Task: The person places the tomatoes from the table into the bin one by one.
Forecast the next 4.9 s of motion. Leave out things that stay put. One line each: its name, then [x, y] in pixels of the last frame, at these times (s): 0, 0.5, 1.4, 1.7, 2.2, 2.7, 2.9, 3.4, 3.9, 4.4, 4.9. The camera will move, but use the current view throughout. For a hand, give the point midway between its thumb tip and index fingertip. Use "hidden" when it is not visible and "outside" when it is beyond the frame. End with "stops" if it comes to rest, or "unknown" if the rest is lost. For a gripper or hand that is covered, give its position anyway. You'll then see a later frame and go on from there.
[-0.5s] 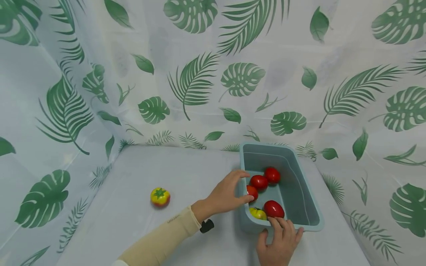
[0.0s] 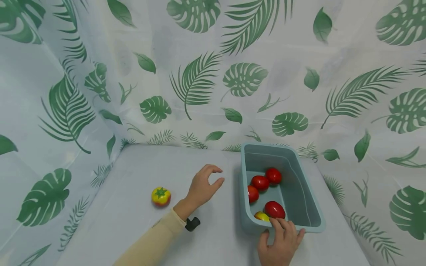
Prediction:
yellow-red tomato with green stem: [161, 197] [162, 196] [163, 196] [163, 196] [164, 195] [174, 188] [181, 184] [198, 183] [230, 176] [254, 182] [270, 190]
left hand: [229, 175] [183, 185] [172, 194] [172, 193] [172, 193] [181, 186] [187, 182] [204, 180] [235, 173] [259, 179] [275, 188]

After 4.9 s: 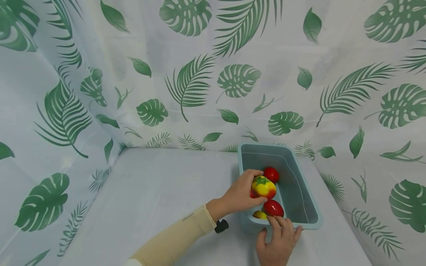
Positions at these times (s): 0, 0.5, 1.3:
yellow-red tomato with green stem: [264, 188] [268, 195] [266, 205]
left hand: [271, 186] [277, 192] [280, 193]

